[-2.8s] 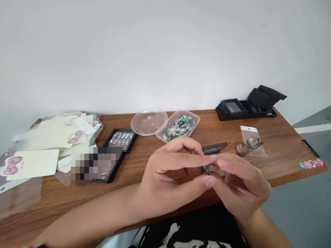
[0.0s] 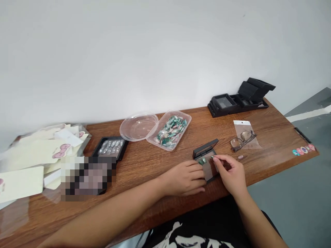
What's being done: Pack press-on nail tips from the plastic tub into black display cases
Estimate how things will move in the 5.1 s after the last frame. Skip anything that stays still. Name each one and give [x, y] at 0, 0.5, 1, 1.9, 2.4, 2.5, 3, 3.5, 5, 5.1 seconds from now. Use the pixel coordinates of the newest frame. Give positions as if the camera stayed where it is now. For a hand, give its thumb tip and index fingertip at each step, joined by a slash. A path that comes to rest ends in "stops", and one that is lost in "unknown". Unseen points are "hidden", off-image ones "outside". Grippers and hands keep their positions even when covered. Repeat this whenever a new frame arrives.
small black hinged display case: [208, 161] [205, 160] [206, 160] [206, 160] [207, 159] [208, 160] [210, 159] [210, 157] [212, 154] [212, 154]
green press-on nail tip: [213, 157] [208, 157] [205, 158] [205, 159] [207, 160] [207, 159] [209, 158] [210, 157] [212, 154] [212, 154]
left hand: [206, 189]/[203, 183] [202, 181]/[207, 179] [202, 180]/[207, 179] [203, 181]/[206, 180] [202, 178]/[204, 178] [201, 176]/[205, 174] [202, 177]/[207, 169] [203, 181]/[208, 163] [200, 172]/[206, 152] [200, 172]/[205, 152]
right hand: [215, 158]/[212, 159] [211, 157]/[207, 158] [209, 159]/[206, 155] [207, 158]/[206, 157] [209, 159]/[209, 159] [209, 159]/[210, 159] [211, 159]/[211, 159] [214, 158]/[212, 156] [216, 159]/[212, 158] [217, 158]/[213, 157]

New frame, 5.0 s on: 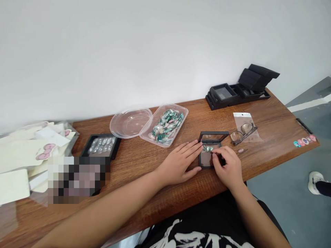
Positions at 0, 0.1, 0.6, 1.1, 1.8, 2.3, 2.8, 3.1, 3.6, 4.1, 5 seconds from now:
left hand: [200, 167]/[205, 147] [199, 167]/[205, 147] [201, 168]/[203, 147] [201, 173]/[203, 157] [196, 166]/[202, 151] [198, 168]/[204, 152] [201, 170]/[207, 156] [201, 170]/[208, 156] [202, 170]/[208, 152] stops
right hand: [216, 154]/[211, 153] [217, 153]/[212, 152] [216, 152]/[212, 149] [216, 151]/[213, 149] [216, 151]/[213, 150] [216, 151]/[212, 149] [214, 152]/[213, 150] [214, 152]/[213, 149] [174, 131]/[173, 129] [174, 131]/[167, 134] [159, 103]/[168, 103]

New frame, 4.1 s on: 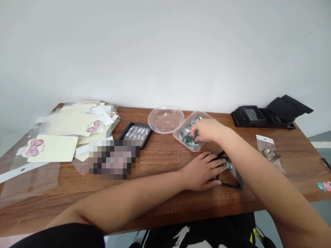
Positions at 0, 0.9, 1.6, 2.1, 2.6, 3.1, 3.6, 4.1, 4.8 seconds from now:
green press-on nail tip: hidden [223, 116] [205, 119] [208, 112] [204, 116] [196, 119] hidden hidden hidden
right hand: [200, 138]/[194, 139] [225, 118]/[223, 118] [207, 119]/[206, 112] [206, 116]/[205, 109] [200, 119]/[202, 111] [196, 119]/[200, 110] [190, 123]/[194, 115] [190, 123]/[197, 112] [193, 119]/[198, 111]

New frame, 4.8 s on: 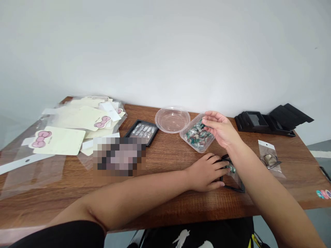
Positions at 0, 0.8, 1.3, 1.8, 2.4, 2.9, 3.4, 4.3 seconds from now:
green press-on nail tip: hidden [323, 168] outside [293, 180] outside outside [328, 208] [326, 233]
right hand: [202, 120]/[206, 114] [326, 174]/outside outside [290, 179]/[306, 176] outside/[324, 208] outside [327, 205]/outside [319, 231]/outside

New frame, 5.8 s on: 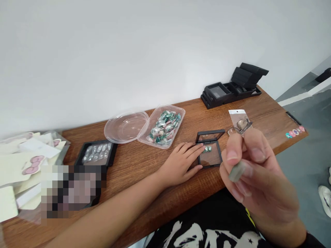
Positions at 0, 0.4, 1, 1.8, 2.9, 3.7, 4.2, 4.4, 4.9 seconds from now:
green press-on nail tip: [237, 172] [230, 168] [201, 180] hidden hidden [275, 187] [244, 161] [244, 171] [250, 163]
left hand: [201, 167]/[206, 149] [202, 166]/[206, 148] [202, 190]/[204, 178] [206, 190]/[207, 176] [205, 183]/[209, 172] [199, 184]/[208, 158] [201, 175]/[210, 165] stops
right hand: [234, 162]/[257, 162] [231, 158]/[250, 162] [203, 175]/[205, 175] [201, 177]/[204, 174] [202, 179]/[200, 178] [291, 201]/[274, 185] [247, 167]/[238, 158] [250, 181]/[242, 167] [258, 162]/[244, 161]

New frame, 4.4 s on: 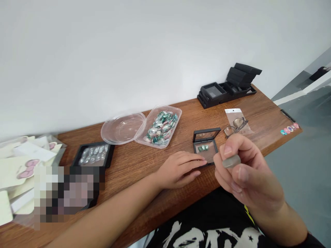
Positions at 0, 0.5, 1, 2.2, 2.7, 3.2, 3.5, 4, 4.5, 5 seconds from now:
green press-on nail tip: [231, 161] [237, 154] [233, 147] [210, 145] stops
right hand: [235, 169]/[230, 159] [243, 152]/[232, 153] [235, 147]/[229, 148] [209, 148]/[207, 142] [210, 147]/[209, 143] [210, 147]/[207, 144] [209, 147]/[207, 144] [212, 145]/[211, 138] [210, 145]/[210, 140] [210, 145]/[210, 141]

